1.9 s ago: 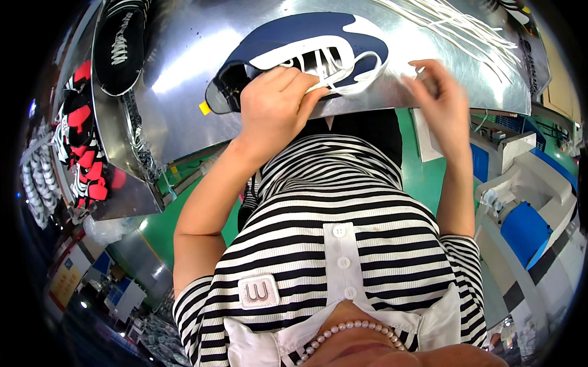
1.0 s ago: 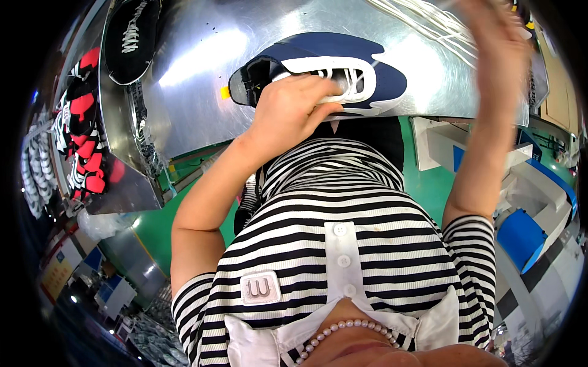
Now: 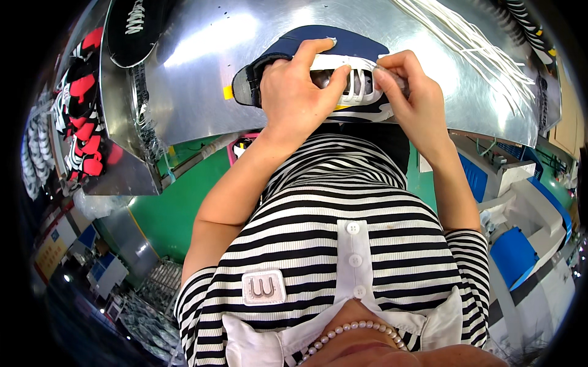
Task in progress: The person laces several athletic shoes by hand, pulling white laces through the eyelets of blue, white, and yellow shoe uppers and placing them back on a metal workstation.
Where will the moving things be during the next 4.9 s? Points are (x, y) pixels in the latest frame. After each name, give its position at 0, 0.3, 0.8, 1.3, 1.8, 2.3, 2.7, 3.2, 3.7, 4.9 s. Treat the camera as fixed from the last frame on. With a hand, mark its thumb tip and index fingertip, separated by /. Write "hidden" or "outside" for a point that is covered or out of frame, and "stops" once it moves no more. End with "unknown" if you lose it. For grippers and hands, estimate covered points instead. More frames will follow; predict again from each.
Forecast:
navy, white and yellow shoe upper: (320, 73) (322, 74) (315, 65) (320, 68) (322, 63) (328, 64) (332, 66) (325, 66) (323, 72) (341, 49)
white shoelace: (356, 84) (358, 88) (334, 79) (343, 74) (346, 65) (345, 68) (338, 65) (318, 69) (328, 74) (358, 54)
small lacing hook tool: (395, 81) (388, 80) (390, 71) (392, 63) (376, 59) (372, 59) hidden hidden hidden (378, 93)
left hand: (343, 72)/(328, 48) (342, 73)/(329, 50) (323, 73)/(322, 51) (328, 66)/(318, 41) (330, 54)/(304, 18) (321, 54)/(298, 21) (315, 63)/(307, 36) (314, 64)/(308, 32) (314, 61)/(308, 33) (337, 77)/(334, 51)
right hand: (373, 73)/(382, 66) (368, 76)/(378, 72) (342, 76)/(344, 62) (373, 67)/(377, 59) (362, 60)/(367, 50) (361, 61)/(365, 48) (358, 53)/(364, 46) (331, 77)/(324, 62) (334, 69)/(328, 59) (353, 86)/(354, 88)

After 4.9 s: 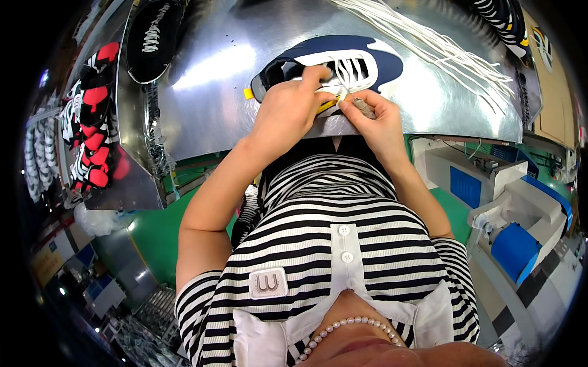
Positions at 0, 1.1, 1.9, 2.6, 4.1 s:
navy, white and yellow shoe upper: (329, 72) (327, 74) (338, 91) (329, 85) hidden
white shoelace: (344, 75) (344, 74) (363, 98) (348, 88) hidden
small lacing hook tool: (363, 107) (374, 114) (393, 64) (392, 71) hidden
left hand: (327, 96)/(324, 73) (334, 99)/(327, 83) (344, 123)/(340, 110) (287, 103)/(264, 82) outside
right hand: (341, 103)/(342, 105) (358, 110)/(365, 108) (384, 68)/(383, 63) (379, 66)/(378, 61) outside

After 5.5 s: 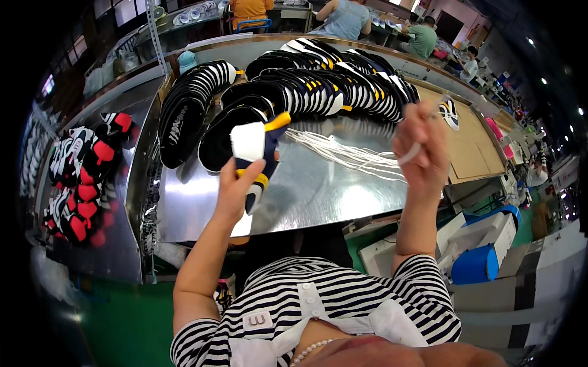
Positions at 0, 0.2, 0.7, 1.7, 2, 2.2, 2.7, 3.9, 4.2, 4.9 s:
navy, white and yellow shoe upper: (256, 161) (268, 194) (249, 196) (265, 187) (264, 190) (265, 191) (269, 212) (262, 172) (262, 161) (266, 194)
white shoelace: (409, 154) (363, 225) (282, 217) (300, 217) (298, 218) (296, 215) hidden (283, 196) (304, 203) (294, 202)
small lacing hook tool: hidden hidden hidden (305, 190) (303, 195) (306, 200) hidden (296, 213) (344, 259) (298, 172)
left hand: (256, 163)/(258, 153) (232, 195)/(243, 187) (239, 202)/(231, 191) (284, 188)/(288, 189) (282, 191)/(285, 190) (283, 193)/(285, 192) (293, 202)/(291, 193) (273, 189)/(270, 179) (269, 180)/(266, 170) (283, 199)/(278, 196)
right hand: (422, 119)/(414, 111) (389, 166)/(383, 164) (265, 186)/(266, 187) (292, 190)/(291, 194) (289, 195)/(290, 198) (298, 196)/(295, 195) (294, 195)/(298, 191) (285, 222)/(287, 222) (336, 261)/(335, 258) (287, 177)/(287, 172)

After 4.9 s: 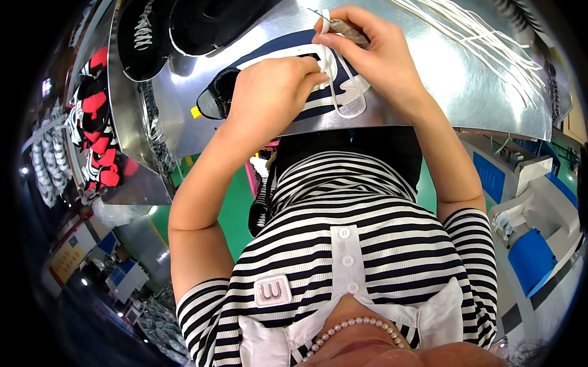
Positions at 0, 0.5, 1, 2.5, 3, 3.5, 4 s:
navy, white and yellow shoe upper: (289, 73) (297, 69) (286, 76) (292, 74) (294, 76) (319, 75) (329, 73)
white shoelace: (342, 87) (335, 82) (316, 51) (332, 117) (333, 112) (221, 91) (360, 91)
small lacing hook tool: (349, 32) (365, 93) hidden (392, 59) (391, 61) (422, 67) (425, 70)
left hand: (322, 81)/(314, 74) (321, 75)/(310, 70) (312, 87)/(310, 68) (332, 91)/(331, 96) (306, 80)/(308, 77) (146, 111)/(145, 107) (341, 61)/(335, 56)
right hand: (326, 42)/(326, 32) (348, 91)/(354, 88) (328, 90)/(337, 74) (349, 63)/(379, 44) (353, 63)/(378, 53) (394, 62)/(409, 55) (393, 64)/(392, 55)

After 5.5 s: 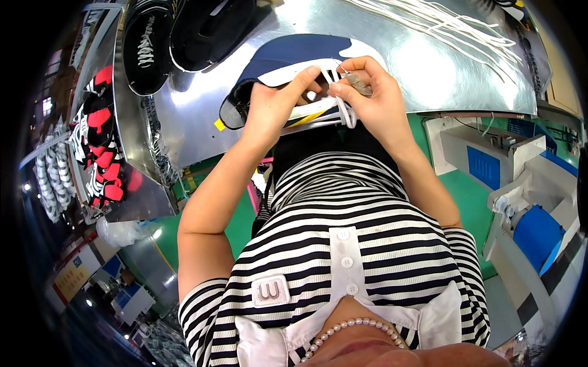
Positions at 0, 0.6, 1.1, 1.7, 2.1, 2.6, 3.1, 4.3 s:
navy, white and yellow shoe upper: (299, 75) (302, 80) (296, 78) (300, 77) (302, 81) (305, 77) (303, 74) (294, 96)
white shoelace: (340, 103) (338, 108) (333, 109) (333, 83) (329, 81) (332, 79) (330, 77) (332, 107)
small lacing hook tool: (358, 84) (369, 89) hidden hidden hidden (359, 121) hidden (329, 65)
left hand: (318, 73)/(316, 84) (325, 79)/(317, 79) (315, 85)/(322, 93) (288, 84)/(304, 78) (301, 103)/(298, 97) (316, 94)/(303, 83) (321, 105)/(313, 96) (312, 95)/(286, 70)
right hand: (333, 87)/(340, 71) (345, 83)/(351, 77) (328, 75)/(334, 61) (333, 47)/(336, 39) (350, 39)/(348, 31) (339, 116)/(341, 108) (328, 95)/(334, 92) (306, 78)/(308, 76)

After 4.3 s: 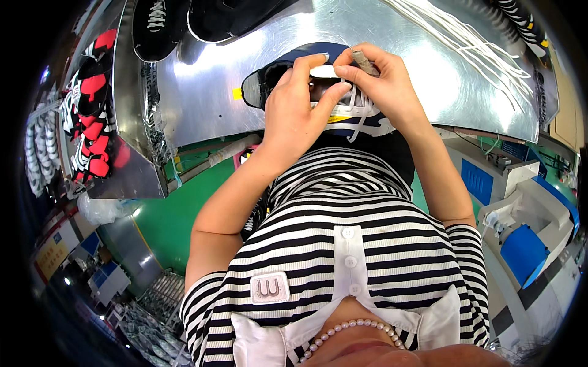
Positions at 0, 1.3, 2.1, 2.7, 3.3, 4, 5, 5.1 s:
navy, white and yellow shoe upper: (322, 87) (331, 78) (340, 63) (330, 67) (331, 64) (334, 70) (335, 76) (336, 76)
white shoelace: (359, 106) (355, 84) (369, 96) (364, 65) (369, 65) (364, 83) stops
small lacing hook tool: (364, 62) (407, 79) (383, 153) (394, 70) (402, 106) (387, 103) hidden hidden
left hand: (340, 89)/(317, 58) (321, 75)/(317, 57) (350, 83)/(350, 67) (355, 87)/(343, 71) (359, 88)/(344, 72) (356, 108)/(352, 101) (348, 106)/(348, 95) (347, 105)/(349, 90)
right hand: (339, 70)/(340, 69) (392, 77)/(400, 75) (363, 148)/(362, 143) (373, 62)/(378, 57) (385, 95)/(389, 92) (367, 103)/(380, 96) unknown

